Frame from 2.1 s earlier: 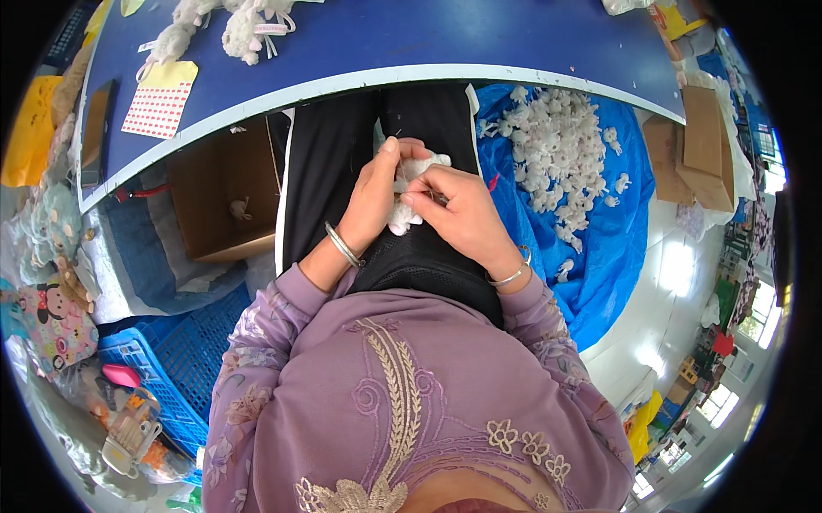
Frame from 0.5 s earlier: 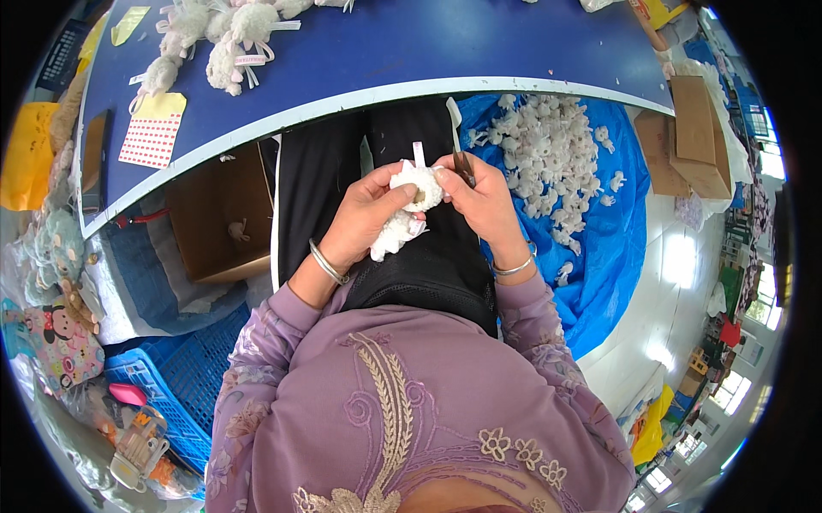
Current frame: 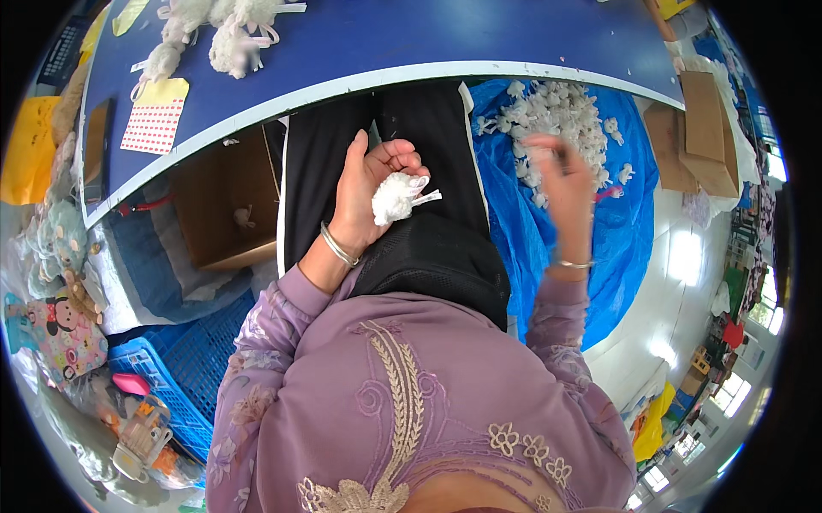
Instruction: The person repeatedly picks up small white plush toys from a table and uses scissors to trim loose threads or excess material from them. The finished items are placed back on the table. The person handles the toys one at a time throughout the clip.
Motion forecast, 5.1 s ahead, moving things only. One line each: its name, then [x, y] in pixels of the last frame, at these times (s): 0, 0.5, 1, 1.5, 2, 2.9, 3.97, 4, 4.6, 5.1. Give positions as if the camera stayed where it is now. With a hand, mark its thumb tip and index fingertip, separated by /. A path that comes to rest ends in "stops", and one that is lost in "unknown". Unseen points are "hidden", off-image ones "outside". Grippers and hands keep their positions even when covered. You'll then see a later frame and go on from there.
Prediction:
small thread scissors with pink cord: [563, 156] [462, 157] [459, 150] [470, 162] [574, 132] [474, 141] [433, 162] [435, 155] [541, 134] [437, 157]
small white plush toy: [397, 198] [413, 198] [389, 191] [414, 178] hidden hidden hidden hidden hidden hidden
small white plush toy: hidden hidden hidden hidden hidden [358, 162] [393, 163] [394, 162] hidden hidden
small white plush toy: hidden hidden hidden hidden hidden [404, 158] [401, 213] [401, 213] [400, 187] [404, 190]
small white plush toy: hidden hidden hidden hidden hidden [371, 221] [371, 246] [371, 246] [373, 221] [376, 230]
left hand: [359, 131]/[409, 148] [414, 177]/[431, 166] [375, 168]/[416, 144] [396, 164]/[415, 142] [283, 6]/outside [394, 182]/[394, 151] [407, 189]/[413, 187] [406, 188]/[414, 188] [379, 167]/[410, 153] [392, 190]/[409, 149]
right hand: [531, 154]/[531, 143] [433, 171]/[431, 171] [439, 156]/[434, 154] [444, 165]/[443, 169] [548, 123]/[544, 118] [445, 145]/[441, 140] [409, 168]/[414, 156] [412, 163]/[416, 155] [512, 130]/[512, 122] [415, 165]/[418, 156]

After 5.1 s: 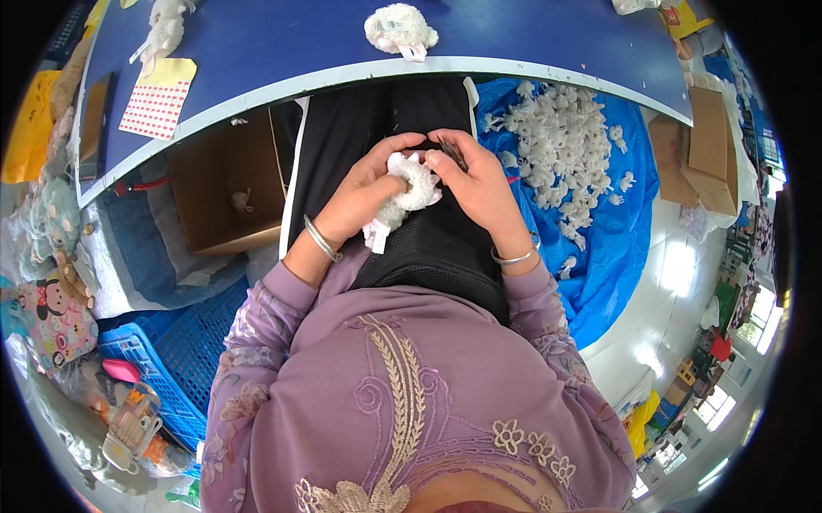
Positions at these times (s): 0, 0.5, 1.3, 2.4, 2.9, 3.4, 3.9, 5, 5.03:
small thread scissors with pink cord: [450, 151] [485, 145] [429, 192] [538, 129] [484, 137] [471, 137] [575, 138] [473, 146] [474, 146]
small white plush toy: [383, 222] [384, 224] [391, 189] hidden hidden hidden hidden hidden hidden
small white plush toy: hidden hidden hidden [389, 184] [395, 187] [400, 190] [409, 184] [419, 178] [420, 178]
small white plush toy: [399, 29] [399, 29] [399, 29] [406, 30] [422, 102] [432, 163] [536, 137] hidden hidden
left hand: [402, 182]/[422, 142] [406, 184]/[425, 146] [363, 119]/[406, 125] [423, 40]/outside [390, 200]/[391, 177] [419, 184]/[428, 131] [407, 144]/[428, 132] [408, 140]/[431, 160] [408, 139]/[432, 159]
right hand: [427, 159]/[430, 149] [453, 152]/[454, 145] [399, 204]/[403, 175] [512, 126]/[511, 119] [461, 139]/[458, 136] [465, 147]/[448, 148] [547, 131]/[551, 125] [444, 151]/[446, 168] [445, 151]/[447, 168]

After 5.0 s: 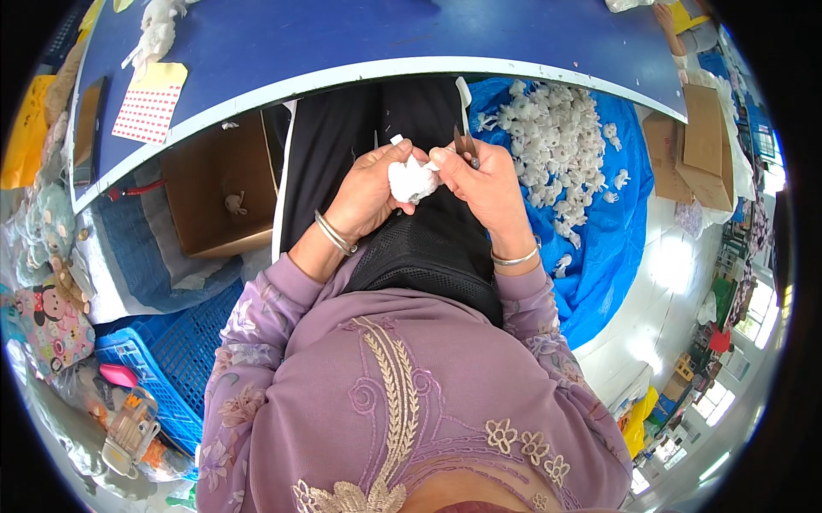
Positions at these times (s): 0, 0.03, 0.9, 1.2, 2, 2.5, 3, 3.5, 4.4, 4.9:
small thread scissors with pink cord: [465, 146] [465, 146] [581, 159] [572, 146] [526, 147] [467, 147] [451, 169] [466, 144] [460, 169] [479, 151]
small white plush toy: hidden hidden hidden hidden outside [393, 156] [391, 161] [390, 170] hidden hidden
left hand: [399, 141]/[423, 161] [400, 140]/[424, 160] [364, 152]/[357, 70] [185, 5]/outside outside [379, 151]/[417, 126] [389, 165]/[423, 139] [393, 167]/[417, 147] [435, 188]/[427, 139] [445, 189]/[440, 158]
right hand: [436, 152]/[438, 169] [437, 152]/[439, 169] [561, 148]/[559, 146] [550, 139]/[547, 134] [504, 143]/[500, 139] [442, 145]/[435, 126] [421, 180]/[422, 150] [444, 153]/[437, 160] [430, 177]/[434, 158] [453, 157]/[447, 164]

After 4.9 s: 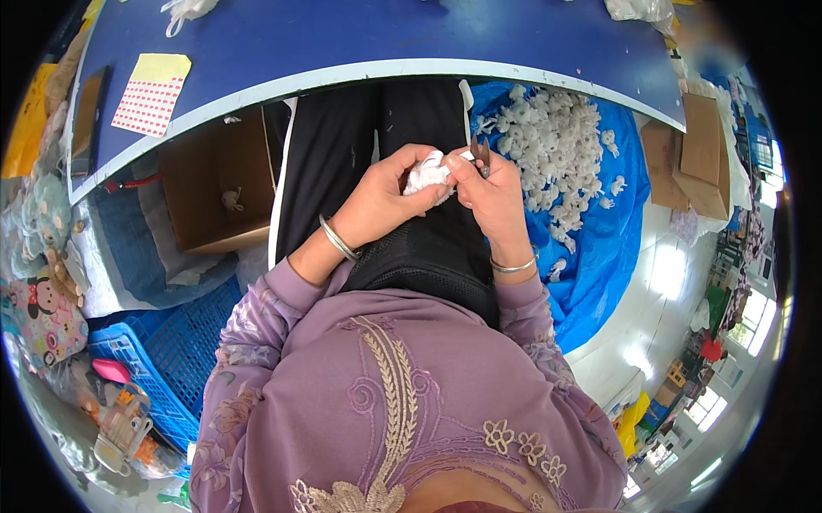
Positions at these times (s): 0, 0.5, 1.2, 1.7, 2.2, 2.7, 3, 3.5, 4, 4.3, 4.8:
small thread scissors with pink cord: [480, 154] [524, 163] [541, 139] [529, 136] [496, 152] [490, 134] [508, 141] [490, 173] [481, 154] [496, 154] [531, 148]
small white plush toy: [429, 177] [466, 166] hidden hidden hidden hidden hidden hidden hidden hidden hidden
small white plush toy: [193, 5] [193, 5] outside [429, 126] [411, 174] [412, 173] [416, 178] [427, 149] [432, 144] [446, 165] [483, 166]
small white plush toy: outside outside outside [472, 129] [436, 132] [429, 134] [437, 137] hidden hidden hidden hidden
left hand: [445, 190]/[441, 159] [436, 208]/[436, 144] outside [464, 148]/[482, 122] [424, 135]/[436, 133] [423, 143]/[423, 132] [419, 143]/[430, 131] [393, 122]/[433, 117] [428, 145]/[423, 133] [436, 161]/[431, 148] [442, 164]/[437, 155]
right hand: [454, 159]/[448, 165] [497, 157]/[494, 157] [519, 133]/[509, 129] [512, 132]/[493, 126] [458, 142]/[467, 124] [464, 130]/[457, 134] [482, 137]/[471, 138] [454, 176]/[457, 150] [442, 161]/[453, 140] [466, 146]/[466, 154] [503, 143]/[499, 148]

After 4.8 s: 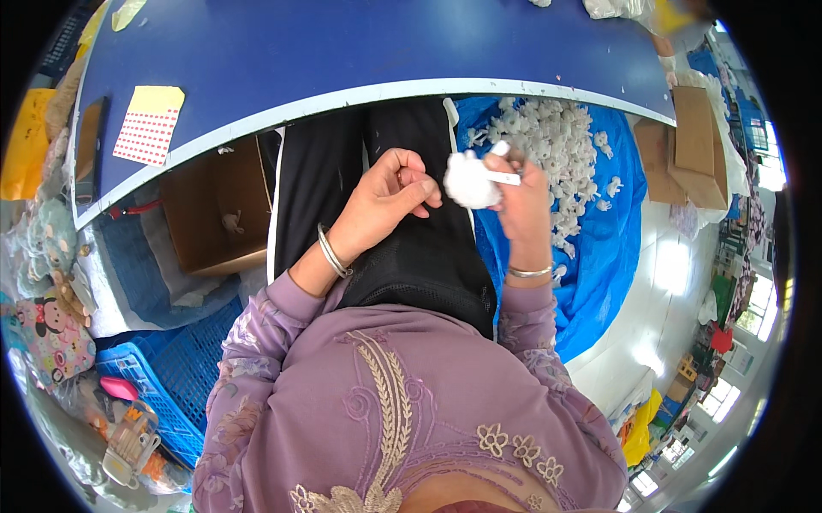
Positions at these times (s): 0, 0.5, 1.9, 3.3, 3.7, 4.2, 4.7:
small thread scissors with pink cord: [516, 159] [625, 159] [583, 8] hidden [460, 210] [459, 194] [450, 194]
small white plush toy: hidden hidden outside [434, 186] [382, 203] [390, 197] hidden
small white plush toy: hidden hidden outside hidden hidden hidden [364, 190]
left hand: [428, 182]/[424, 173] [433, 29]/[426, 1] outside [431, 220]/[428, 157] [383, 226]/[387, 175] [377, 225]/[381, 174] [353, 202]/[367, 166]
right hand: [488, 156]/[485, 161] [616, 147]/[601, 140] outside [436, 213]/[435, 152] [411, 218]/[415, 170] [436, 190]/[433, 187] [419, 224]/[418, 193]

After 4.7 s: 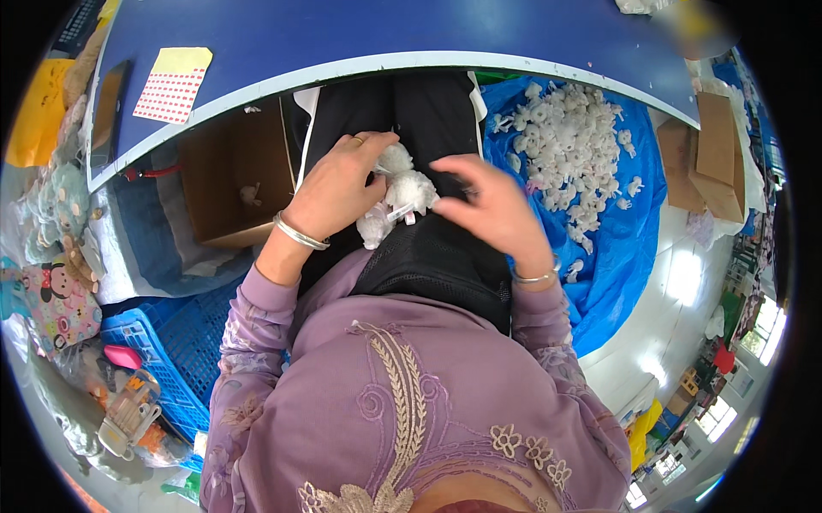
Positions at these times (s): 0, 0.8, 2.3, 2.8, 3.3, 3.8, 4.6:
small thread scissors with pink cord: [481, 168] [466, 167] [455, 170] [481, 148] [507, 160] [468, 162] [531, 155]
small white plush toy: [411, 192] [415, 174] hidden hidden hidden hidden hidden
small white plush toy: [392, 160] hidden [410, 160] [432, 172] hidden hidden hidden
small white plush toy: hidden hidden [407, 202] [407, 202] [403, 186] [434, 162] hidden
small white plush toy: [374, 226] [374, 226] [374, 226] [374, 226] [374, 226] [374, 226] [400, 217]
left hand: [379, 172]/[396, 136] [419, 192]/[420, 154] [412, 184]/[420, 140] [421, 170]/[428, 149] [402, 203]/[406, 162] [409, 151]/[413, 151] [388, 226]/[405, 186]
right hand: [447, 198]/[447, 167] [434, 180]/[429, 157] [423, 180]/[418, 156] [459, 149]/[461, 152] [477, 160]/[474, 146] [432, 173]/[432, 158] [506, 152]/[501, 141]

